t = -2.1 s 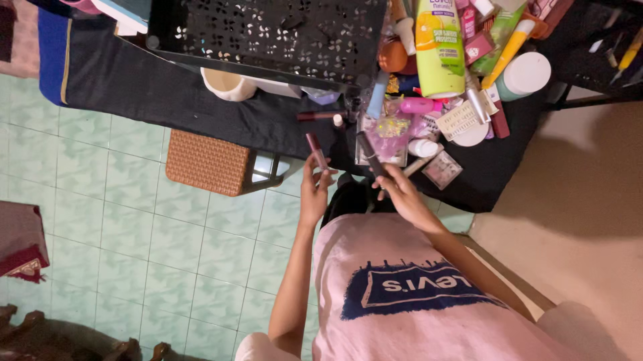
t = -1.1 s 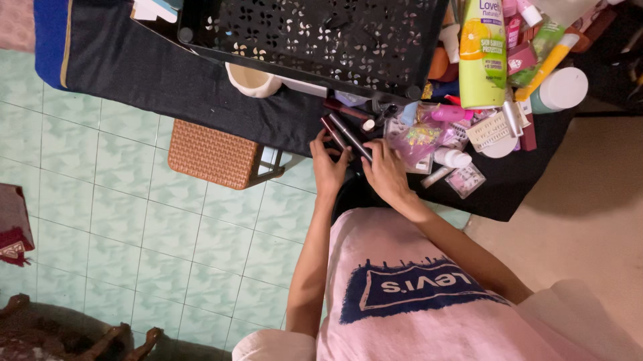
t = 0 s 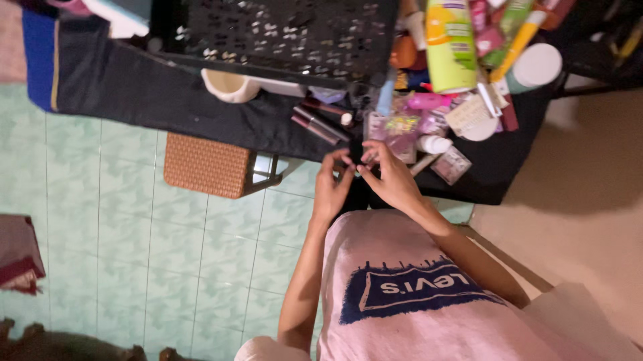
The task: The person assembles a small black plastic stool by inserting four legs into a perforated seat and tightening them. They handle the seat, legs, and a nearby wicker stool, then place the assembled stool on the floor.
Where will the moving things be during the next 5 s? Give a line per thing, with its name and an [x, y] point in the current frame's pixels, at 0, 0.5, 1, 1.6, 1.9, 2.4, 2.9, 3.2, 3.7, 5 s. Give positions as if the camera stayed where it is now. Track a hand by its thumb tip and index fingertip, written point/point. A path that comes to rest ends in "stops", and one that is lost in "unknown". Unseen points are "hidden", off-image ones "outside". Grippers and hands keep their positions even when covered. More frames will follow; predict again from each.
left hand: [352, 168]/[346, 154] [507, 197]/[511, 179] [609, 177]/[610, 164] [584, 111]/[580, 102] [572, 107]/[565, 99] [573, 117]/[569, 116] [606, 81]/[605, 76] [585, 82]/[589, 70] [608, 78]/[602, 80] [599, 67]/[581, 67]
right hand: [360, 169]/[367, 145] [528, 189]/[534, 172] outside [592, 111]/[600, 101] [603, 103]/[620, 90] [615, 97]/[628, 89] [618, 94]/[626, 95] [609, 98]/[625, 92] [627, 95]/[623, 91] [597, 104]/[612, 100]

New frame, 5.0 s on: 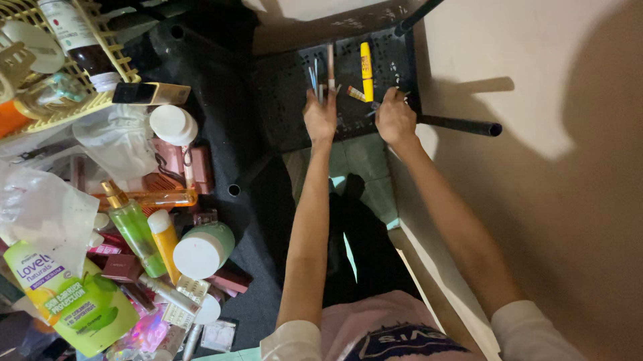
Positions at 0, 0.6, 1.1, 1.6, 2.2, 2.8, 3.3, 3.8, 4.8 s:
bunch of blue makeup brushes: [316, 84] [343, 125] [340, 191] [262, 318] outside outside [75, 337] [66, 310] [84, 298]
left hand: [330, 88]/[322, 91] [349, 122]/[352, 117] [351, 187]/[362, 173] [280, 307]/[287, 292] outside outside [46, 344]/[49, 332] [51, 319]/[51, 302] [37, 339]/[24, 316]
right hand: [380, 109]/[393, 94] [381, 107]/[393, 99] [363, 196]/[361, 182] [282, 325]/[279, 315] outside outside/[83, 351] outside [48, 346]/[40, 335] [53, 337]/[44, 338]

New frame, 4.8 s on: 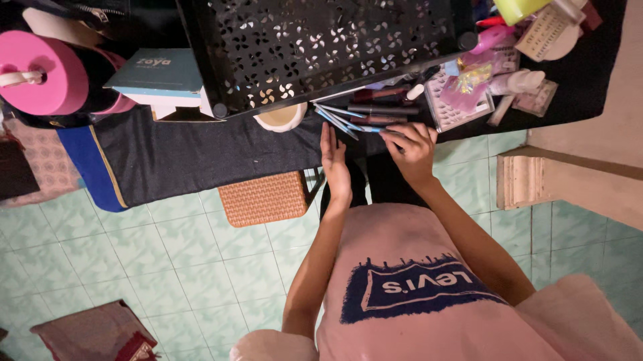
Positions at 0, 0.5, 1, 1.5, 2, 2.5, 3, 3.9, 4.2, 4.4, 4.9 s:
pink lip pencil with white cap: outside outside outside outside outside outside outside outside outside outside [628, 50]
yellow mascara tube: outside outside outside outside outside outside outside outside outside outside [633, 26]
left hand: [339, 146]/[324, 123] [395, 167]/[398, 157] [522, 184]/[528, 177] [611, 164]/[623, 155] outside outside outside outside outside [636, 79]/[630, 73] [567, 94]/[561, 87]
right hand: [385, 137]/[384, 134] [464, 148]/[464, 142] [606, 202]/[604, 189] outside outside outside outside outside outside outside outside/[618, 46]

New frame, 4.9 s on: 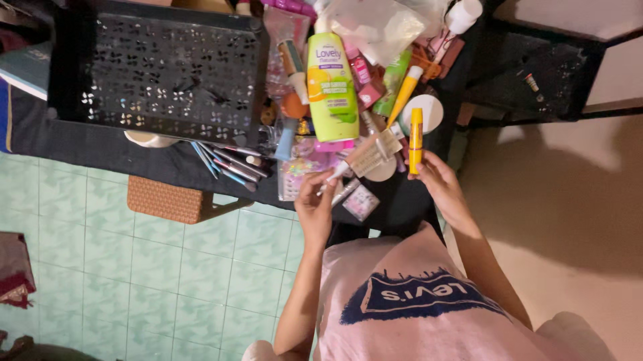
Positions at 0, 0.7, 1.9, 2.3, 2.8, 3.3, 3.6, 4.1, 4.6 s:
pink lip pencil with white cap: [351, 160] [292, 43] hidden hidden hidden hidden hidden hidden hidden
yellow mascara tube: [415, 141] [350, 58] [370, 51] stops
black card with colored stripes: [530, 83] [530, 83] [530, 83] [530, 83] [530, 83] [530, 83] [527, 90] [548, 87] [515, 153]
left hand: [333, 181]/[332, 174] [304, 79]/[301, 70] [361, 93]/[357, 71] [460, 137]/[461, 116] [519, 146]/[514, 127] [508, 129]/[505, 108] [512, 122]/[502, 106] [522, 101]/[514, 91] [485, 172]/[484, 153]
right hand: [418, 166]/[409, 155] [362, 88]/[360, 65] [378, 84]/[375, 59] [469, 124]/[470, 113] [534, 135]/[541, 123] [522, 115]/[540, 93] [517, 116]/[535, 95] [547, 103]/[546, 95] [508, 171]/[508, 162]

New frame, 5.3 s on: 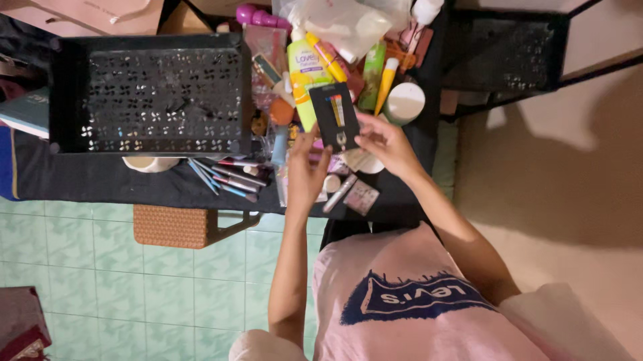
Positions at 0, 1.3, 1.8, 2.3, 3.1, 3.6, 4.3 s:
black card with colored stripes: [336, 116] [365, 38] outside [359, 20] stops
pink zip wallet: [464, 105] [464, 105] [464, 105] [464, 105] [464, 105] [464, 105] [452, 122]
left hand: [329, 149]/[318, 122] [337, 72]/[326, 42] [378, 6]/outside [372, 8]/[378, 28] [509, 218]/[509, 212] [459, 153]/[447, 143] [426, 120]/[417, 115]
right hand: [358, 140]/[356, 114] [379, 54]/[383, 43] outside [408, 19]/[407, 27] [525, 203]/[521, 193] [466, 154]/[465, 149] [456, 119]/[461, 114]

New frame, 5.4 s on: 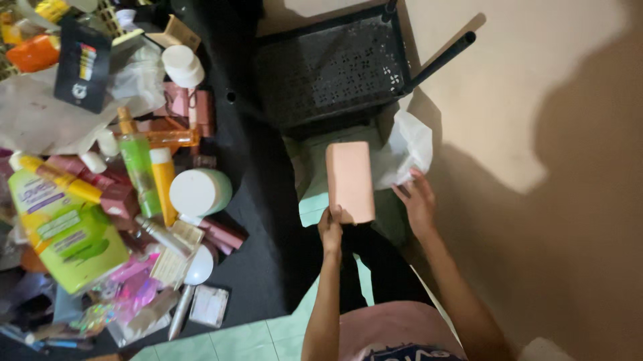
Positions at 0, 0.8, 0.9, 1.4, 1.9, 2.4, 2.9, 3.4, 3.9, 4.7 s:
pink zip wallet: [351, 183] [326, 357] outside outside outside outside outside outside stops
translucent FROG drawstring bag: [404, 148] [404, 243] [363, 269] outside [96, 295] outside outside outside stops
left hand: [337, 205]/[338, 206] [312, 352]/[319, 339] outside/[292, 356] outside outside outside outside outside outside outside/[83, 360]
right hand: [409, 185]/[411, 173] [440, 245]/[444, 213] [409, 265]/[409, 233] outside [117, 259]/[115, 235] outside outside outside outside [120, 360]/[126, 350]

